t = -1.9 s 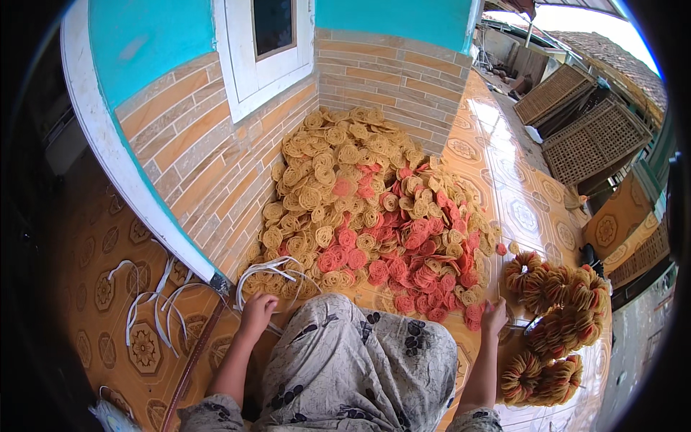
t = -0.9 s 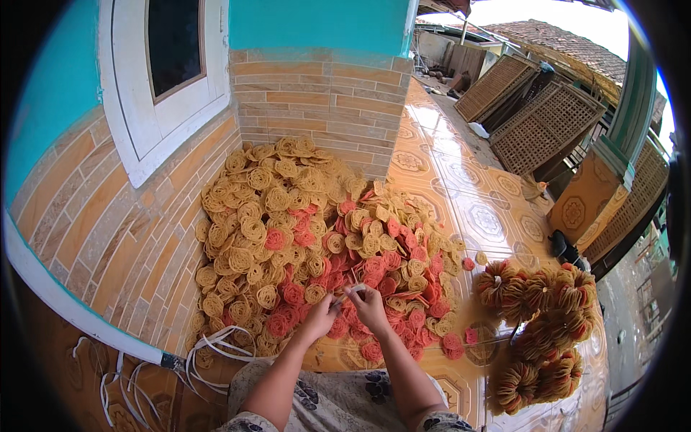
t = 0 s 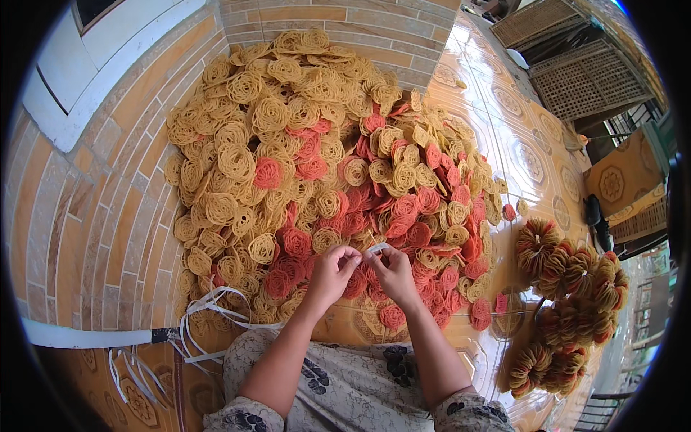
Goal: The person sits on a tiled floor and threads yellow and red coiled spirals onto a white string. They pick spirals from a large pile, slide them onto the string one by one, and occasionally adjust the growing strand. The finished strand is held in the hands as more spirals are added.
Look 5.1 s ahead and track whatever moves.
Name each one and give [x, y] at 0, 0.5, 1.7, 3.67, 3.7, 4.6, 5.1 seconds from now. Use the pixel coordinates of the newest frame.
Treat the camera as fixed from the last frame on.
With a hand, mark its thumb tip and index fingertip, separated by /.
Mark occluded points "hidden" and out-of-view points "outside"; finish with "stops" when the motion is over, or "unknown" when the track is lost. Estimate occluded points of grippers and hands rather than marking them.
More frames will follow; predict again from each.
white plastic string: [374, 248] [359, 277] [354, 279] [361, 245] [359, 246] [350, 246] [358, 248]
thin wooden skewer: [374, 242] [380, 235] [367, 244] [381, 235] [377, 238] [360, 236] [366, 239]

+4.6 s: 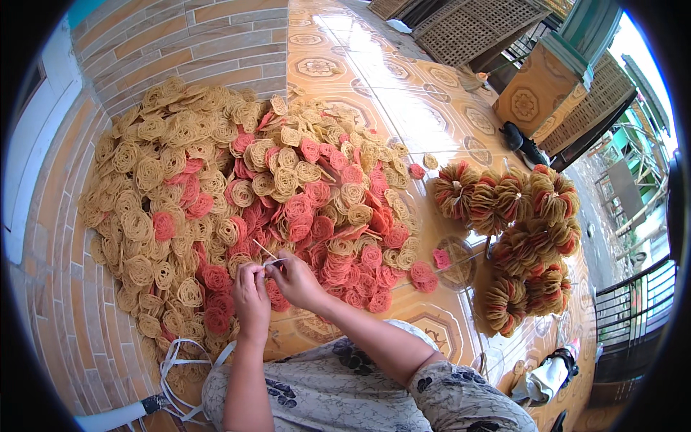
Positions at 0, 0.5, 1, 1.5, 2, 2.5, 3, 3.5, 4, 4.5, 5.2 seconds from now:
white plastic string: [270, 262] [277, 262] [278, 265] [270, 255] [283, 252] [275, 273] [277, 308] [278, 339] [277, 338] [277, 336] [285, 320]
thin wooden skewer: [266, 251] [275, 252] [275, 248] [282, 242] [297, 234] [279, 242] [283, 241] [289, 240] [280, 245] [279, 244] [291, 249]
left hand: [261, 272]/[258, 269] [265, 274]/[264, 269] [266, 271]/[265, 270] [266, 265]/[271, 267] [277, 265]/[275, 272] [273, 270]/[279, 275] [279, 271]/[273, 271] [274, 272]/[267, 268] [267, 269]/[262, 265] [267, 270]/[262, 266] [267, 267]/[269, 265]
right hand: [270, 268]/[274, 267] [270, 268]/[273, 272] [274, 265]/[278, 268] [273, 261]/[273, 264] [286, 249]/[286, 249] [279, 251]/[275, 256] [273, 259]/[275, 265] [279, 255]/[281, 264] [275, 261]/[279, 264] [275, 262]/[279, 262] [289, 247]/[283, 245]

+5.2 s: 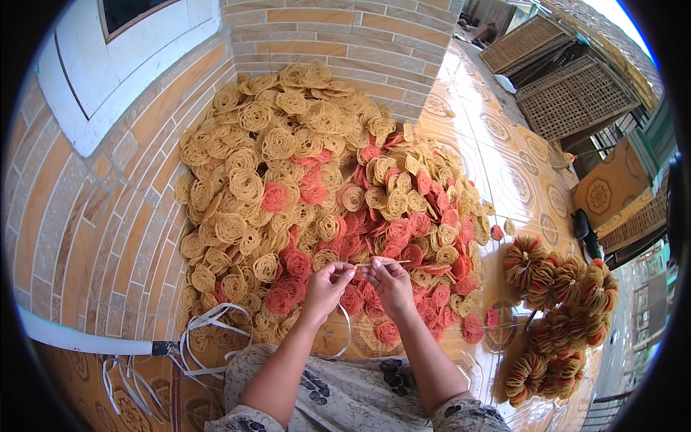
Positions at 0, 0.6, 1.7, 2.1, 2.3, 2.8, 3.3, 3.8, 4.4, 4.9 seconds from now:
white plastic string: [348, 324] [353, 323] [355, 311] [355, 311] [355, 311] [354, 311] [354, 308] [349, 300] [298, 317] [334, 337]
thin wooden skewer: [380, 264] [377, 266] [377, 268] [376, 267] [376, 268] [375, 269] [376, 269] [364, 282] [279, 223] [364, 262]
yellow coiled spiral: hidden hidden hidden hidden hidden hidden hidden hidden [327, 265] [369, 244]
left hand: [352, 272]/[353, 270] [350, 272]/[354, 269] [350, 269]/[354, 269] [351, 269]/[354, 268] [350, 269]/[353, 268] [349, 270]/[354, 268] [350, 269]/[352, 268] [335, 263]/[338, 259] [283, 243]/[295, 248] [353, 277]/[355, 286]
right hand: [379, 261]/[373, 258] [373, 267]/[369, 260] [369, 268]/[366, 262] [369, 268]/[367, 262] [369, 268]/[367, 261] [368, 269]/[366, 262] [368, 269]/[368, 264] [353, 288]/[354, 285] [341, 271]/[329, 257] [380, 246]/[383, 247]

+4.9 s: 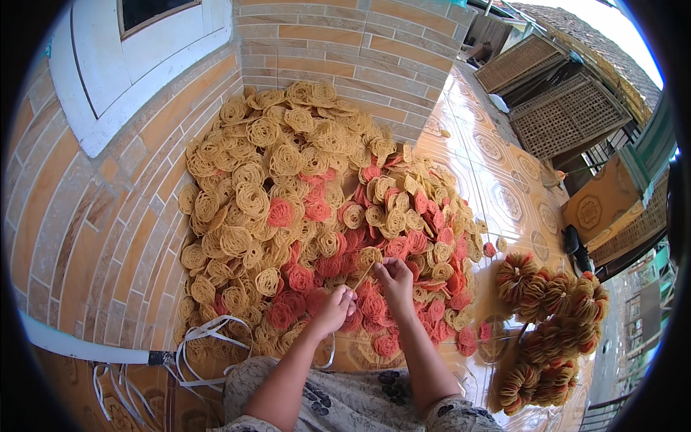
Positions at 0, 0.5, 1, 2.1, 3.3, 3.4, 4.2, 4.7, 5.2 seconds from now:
white plastic string: [333, 350] [319, 340] [317, 341] [318, 341] [336, 350] stops
thin wooden skewer: [363, 278] [341, 265] [347, 276] [341, 266] [391, 298] [392, 297] [393, 300] [389, 302] [395, 297]
yellow coiled spiral: [368, 260] [336, 273] [343, 281] [337, 276] [378, 309] stops
yellow coiled spiral: hidden hidden hidden hidden [432, 285] [430, 287] [411, 289] [388, 303] hidden
left hand: [351, 292]/[354, 300] [336, 284]/[343, 280] [341, 288]/[344, 287] [335, 280]/[338, 282] [373, 315]/[374, 313] [373, 313]/[375, 308] [378, 318]/[377, 318] stops
right hand: [379, 263]/[381, 264] [369, 283]/[361, 270] [387, 298]/[392, 293] [380, 305]/[383, 294] [433, 289]/[441, 285] [431, 293]/[441, 283] [427, 288]/[423, 289] [411, 298]/[410, 295] [423, 282]/[424, 282]

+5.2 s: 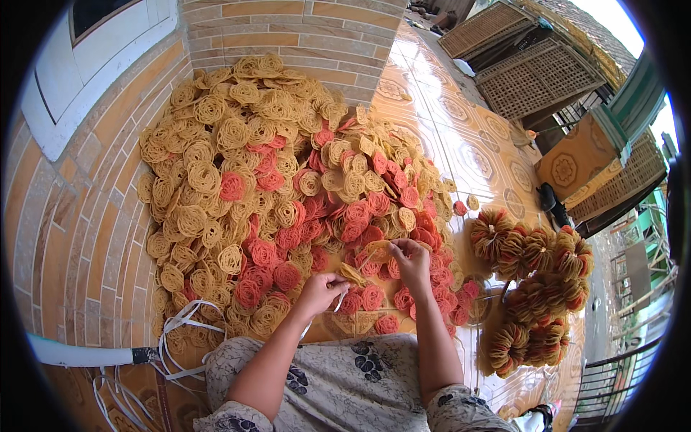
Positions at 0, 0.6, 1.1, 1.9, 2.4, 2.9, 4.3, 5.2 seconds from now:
thin wooden skewer: [364, 262] [359, 256] [360, 252] [356, 255] stops
yellow coiled spiral: [351, 274] [348, 269] [346, 266] [348, 265] [345, 262] [343, 259] [344, 257] [347, 255]
yellow coiled spiral: [377, 252] [352, 265] hidden hidden hidden hidden hidden hidden
yellow coiled spiral: hidden [391, 227] [354, 258] hidden hidden hidden hidden hidden
left hand: [348, 286]/[346, 286] [344, 279]/[342, 278] [343, 275]/[343, 274] [344, 278]/[342, 277] [340, 274]/[341, 273] [336, 272]/[338, 272] [339, 271]/[341, 268] [340, 271]/[343, 268]
right hand: [390, 245]/[392, 245] [402, 227]/[404, 219] [387, 231]/[379, 232] [376, 236]/[377, 239] [380, 233]/[384, 237] [381, 239]/[384, 228] [377, 246]/[372, 232] [386, 254]/[372, 236]

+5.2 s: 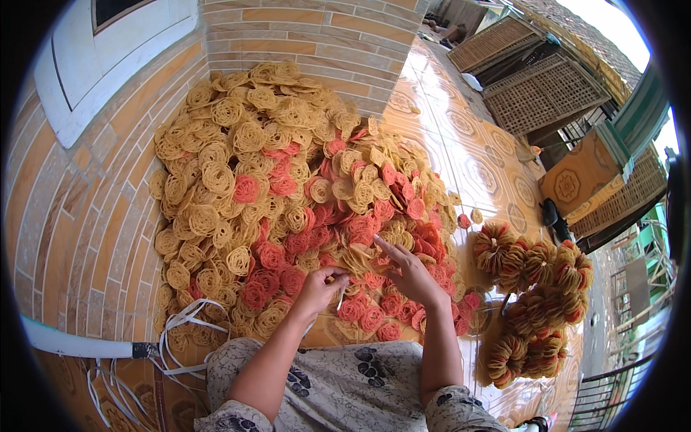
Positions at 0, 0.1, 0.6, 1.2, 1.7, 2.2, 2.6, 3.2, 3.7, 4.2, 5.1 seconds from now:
white plastic string: [310, 325] [307, 325] [308, 327] [337, 332] [315, 330] [323, 329] [337, 325] hidden hidden hidden hidden
thin wooden skewer: [360, 258] [353, 254] [364, 261] [358, 274] [326, 263] [343, 275] [332, 259] [362, 269] [356, 267] [359, 269] [356, 275]
yellow coiled spiral: [353, 262] [348, 258] [357, 267] [345, 303] [321, 296] [335, 303] [339, 289] [328, 323] [328, 320] [327, 321] [326, 325]
yellow coiled spiral: hidden [387, 255] [373, 254] hidden hidden hidden hidden hidden hidden hidden hidden
left hand: [346, 278]/[349, 274] [343, 275]/[344, 274] [350, 284]/[350, 281] [349, 290]/[351, 287] [325, 271]/[331, 274] [341, 279]/[344, 281] [338, 269]/[341, 262] [356, 288]/[356, 289] [345, 284]/[351, 289] [348, 284]/[354, 290] [345, 284]/[348, 290]
right hand: [392, 263]/[379, 245] [397, 252]/[396, 235] [384, 252]/[383, 245] [359, 261]/[375, 260] [345, 286]/[346, 271] [351, 271]/[353, 265] [350, 273]/[353, 269] [377, 250]/[374, 256] [383, 254]/[383, 257] [384, 253]/[383, 253] [381, 260]/[375, 253]

